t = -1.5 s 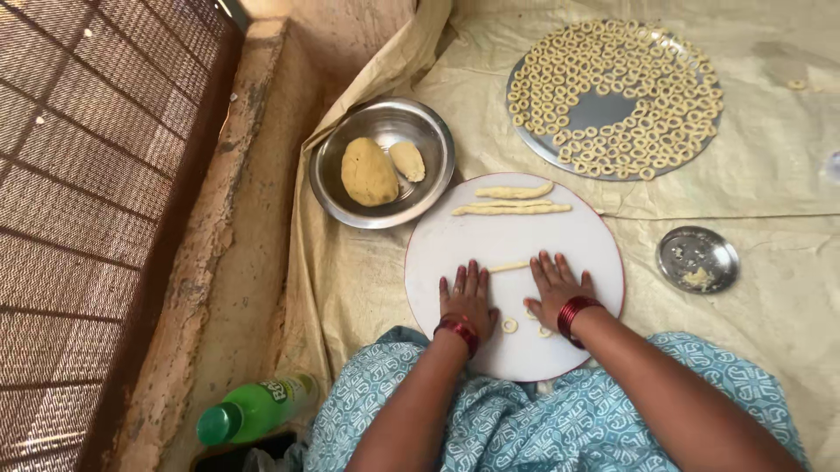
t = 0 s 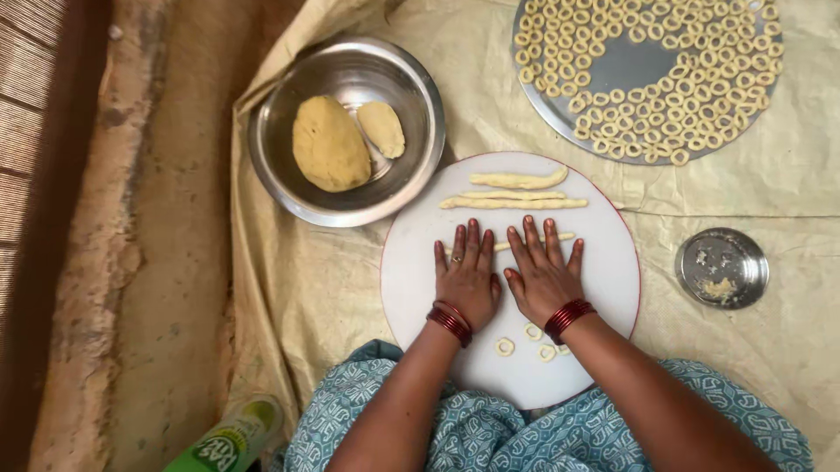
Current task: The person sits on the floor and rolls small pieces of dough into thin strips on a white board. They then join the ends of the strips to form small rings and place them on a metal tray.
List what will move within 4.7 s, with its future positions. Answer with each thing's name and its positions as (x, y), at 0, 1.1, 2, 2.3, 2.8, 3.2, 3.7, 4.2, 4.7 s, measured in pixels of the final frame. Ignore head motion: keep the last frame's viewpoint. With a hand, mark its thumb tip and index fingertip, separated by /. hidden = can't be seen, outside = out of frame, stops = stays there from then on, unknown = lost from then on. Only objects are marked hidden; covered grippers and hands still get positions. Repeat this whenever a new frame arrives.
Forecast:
thin rolled dough strip: (509, 244) (495, 243) (496, 232) (497, 239) (495, 240) (488, 214) (493, 252) (488, 235) (492, 239)
left hand: (494, 279)/(486, 230) (412, 242)/(383, 209) (405, 235)/(377, 206) (405, 235)/(377, 207) (402, 234)/(374, 207) (402, 234)/(374, 207) (399, 234)/(370, 206) (392, 231)/(363, 207) (384, 229)/(354, 205)
right hand: (509, 275)/(513, 233) (482, 285)/(499, 237) (480, 275)/(496, 226) (471, 279)/(486, 232) (467, 288)/(479, 240) (447, 249)/(466, 202) (449, 299)/(459, 250) (445, 281)/(451, 230) (437, 277)/(439, 225)

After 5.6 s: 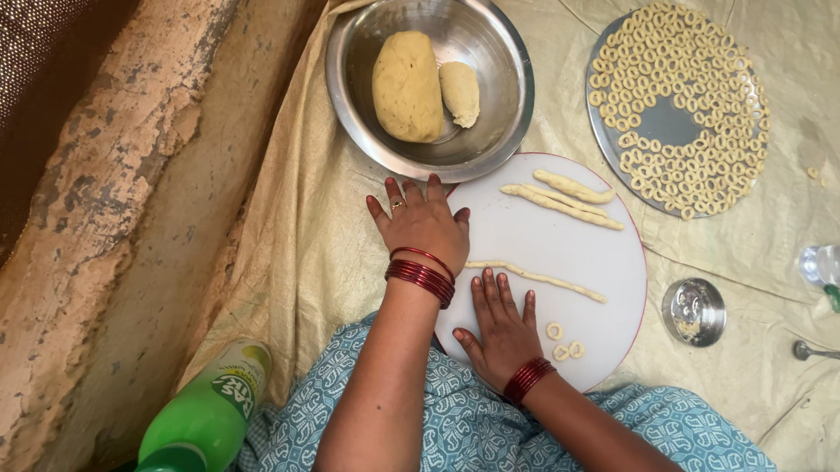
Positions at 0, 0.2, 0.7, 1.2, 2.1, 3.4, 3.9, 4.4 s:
thin rolled dough strip: (535, 277) (537, 273) (535, 242) (531, 274) (528, 267) (524, 262) (524, 230) (523, 256)
left hand: (461, 213)/(427, 176) (462, 213)/(428, 175) (462, 212)/(428, 175) (460, 218)/(431, 181) (460, 220)/(430, 183) (454, 225)/(426, 188) (453, 224)/(424, 190) (451, 228)/(422, 194)
right hand: (457, 314)/(479, 265) (453, 298)/(474, 248) (443, 274)/(470, 221) (480, 315)/(510, 272) (501, 298)/(521, 256) (556, 303)/(585, 273) (566, 264)/(606, 236) (563, 312)/(591, 270)

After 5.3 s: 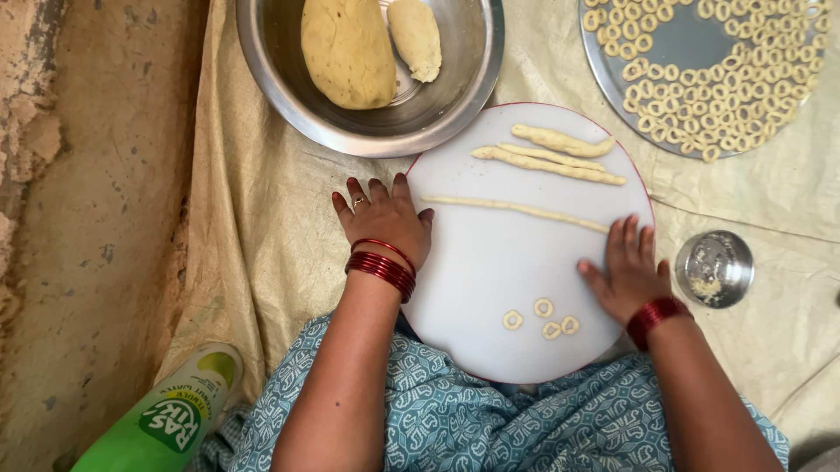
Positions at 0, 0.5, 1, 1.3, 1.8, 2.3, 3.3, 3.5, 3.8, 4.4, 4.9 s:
thin rolled dough strip: (520, 207) (527, 248) (531, 229) (521, 212) (524, 246) (524, 237) (526, 244) (526, 243) (522, 209) (523, 241) (528, 230)
left hand: (425, 211)/(394, 174) (422, 213)/(389, 174) (422, 221)/(387, 186) (422, 224)/(387, 189) (422, 221)/(384, 183) (418, 223)/(383, 187) (418, 219)/(382, 186) (419, 219)/(381, 187) (422, 220)/(384, 186) (419, 220)/(382, 185) (399, 209)/(384, 185)
right hand: (583, 265)/(622, 222) (592, 311)/(624, 269) (590, 252)/(632, 215) (587, 254)/(628, 214) (567, 265)/(607, 227) (562, 269)/(603, 227) (544, 281)/(572, 236) (529, 284)/(556, 236) (526, 250)/(565, 208) (530, 276)/(564, 232) (526, 265)/(556, 217)

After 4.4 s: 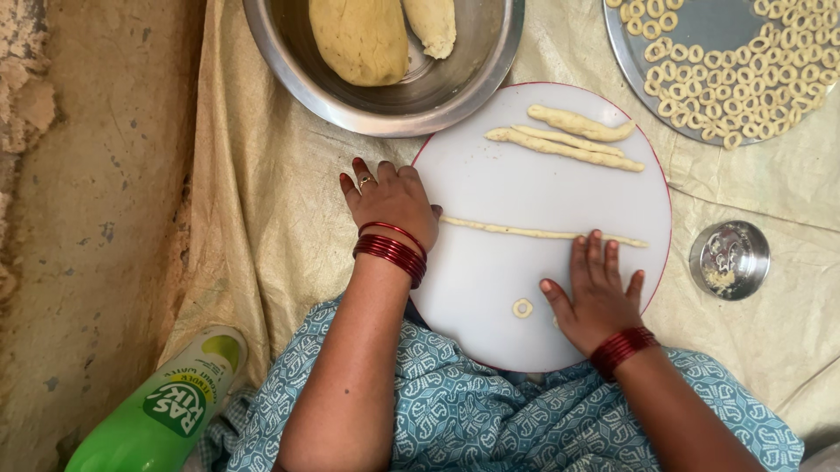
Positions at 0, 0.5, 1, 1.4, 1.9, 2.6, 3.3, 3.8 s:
thin rolled dough strip: (538, 233) (544, 222) (544, 207) (541, 232) (542, 224) (546, 241) (547, 244) (478, 260)
left hand: (434, 207)/(396, 168) (413, 195)/(398, 169) (420, 193)/(401, 169) (411, 187)/(400, 164) (411, 190)/(400, 169) (415, 192)/(404, 170) (426, 199)/(417, 174) (529, 281)/(528, 261)
right hand: (544, 270)/(582, 226) (541, 258)/(575, 210) (519, 246)/(557, 197) (511, 283)/(541, 225) (507, 267)/(541, 215) (480, 287)/(508, 231) (506, 277)/(529, 218) (555, 284)/(558, 266)

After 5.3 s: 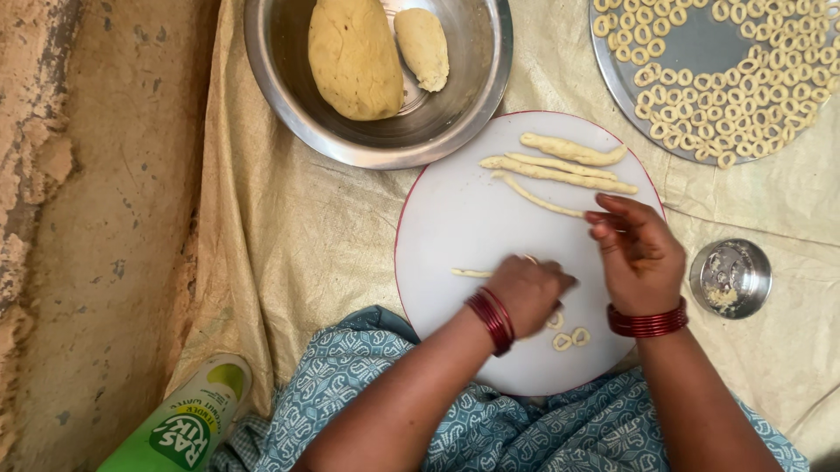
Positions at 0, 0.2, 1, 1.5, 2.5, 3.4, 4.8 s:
thin rolled dough strip: (509, 275) (514, 273) (502, 258) (509, 239) (507, 228) (502, 248) (497, 222)
left hand: (557, 306)/(569, 288) (484, 226)/(484, 217) (445, 204)/(427, 197) (446, 203)/(428, 195) (448, 202)/(427, 194) (447, 202)/(424, 193) (424, 187)/(401, 180)
right hand: (599, 231)/(607, 206) (571, 256)/(587, 222) (513, 304)/(540, 255) (504, 284)/(537, 234) (489, 275)/(518, 221) (480, 299)/(505, 243) (468, 262)/(485, 202)

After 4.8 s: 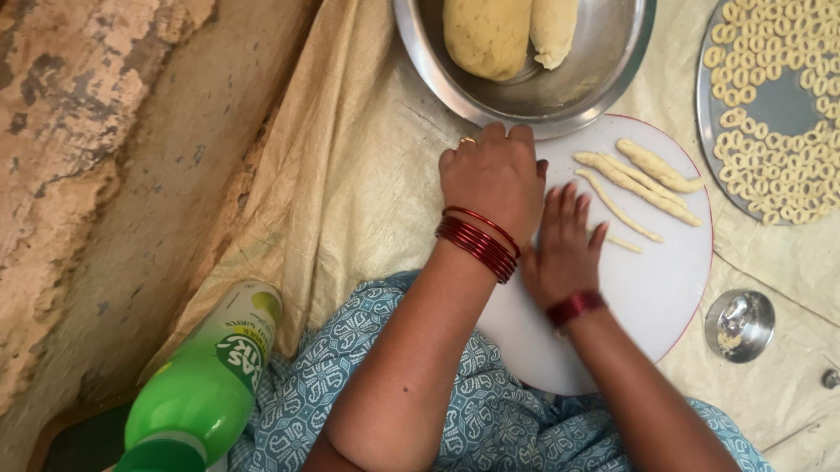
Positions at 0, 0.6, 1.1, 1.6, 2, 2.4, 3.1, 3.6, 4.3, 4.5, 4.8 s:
thin rolled dough strip: (583, 224) (565, 255) (580, 216) (563, 253) (578, 218) (563, 254) (584, 217) (563, 255) (568, 246) (564, 248) (561, 246)
short tapered dough strip: (614, 210) (614, 210) (614, 210) (614, 210) (614, 210) (614, 210) (614, 210) (614, 210) (600, 229) stops
left hand: (541, 167)/(517, 151) (524, 164)/(501, 149) (526, 164)/(505, 151) (529, 167)/(508, 152) (524, 165)/(506, 152) (530, 167)/(508, 150) (530, 172)/(508, 155) (529, 175)/(508, 157) (527, 177)/(506, 153) (525, 179)/(504, 156) (524, 181)/(501, 163)
right hand: (521, 254)/(559, 201) (495, 286)/(530, 234) (492, 234)/(536, 179) (477, 309)/(513, 254) (477, 243)/(526, 184) (493, 290)/(521, 241) (536, 234)/(587, 195) (546, 312)/(578, 272) (557, 292)/(598, 253) (574, 312)/(611, 276) (572, 308)/(612, 271)

